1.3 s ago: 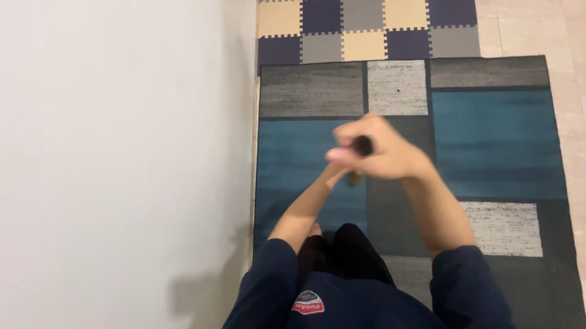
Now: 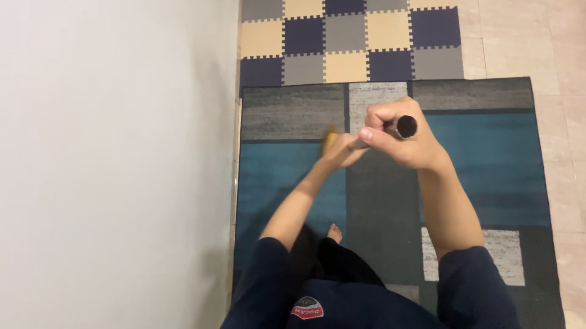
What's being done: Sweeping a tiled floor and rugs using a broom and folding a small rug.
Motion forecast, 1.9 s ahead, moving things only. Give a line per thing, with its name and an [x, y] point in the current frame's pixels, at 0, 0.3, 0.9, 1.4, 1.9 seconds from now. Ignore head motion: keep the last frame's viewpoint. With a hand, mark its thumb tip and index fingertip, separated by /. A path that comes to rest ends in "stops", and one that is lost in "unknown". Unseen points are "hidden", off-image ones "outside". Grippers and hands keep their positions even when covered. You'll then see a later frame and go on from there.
broom with yellow head and metal handle: [357, 143] [289, 133] [320, 95] [274, 75] [311, 55]
left hand: [371, 144]/[366, 141] [295, 138]/[292, 137] [329, 112]/[330, 111] [289, 93]/[288, 89] [334, 75]/[337, 66]
right hand: [361, 132]/[387, 142] [308, 127]/[327, 129] [258, 87]/[282, 92] [275, 20]/[292, 42] [294, 16]/[318, 25]

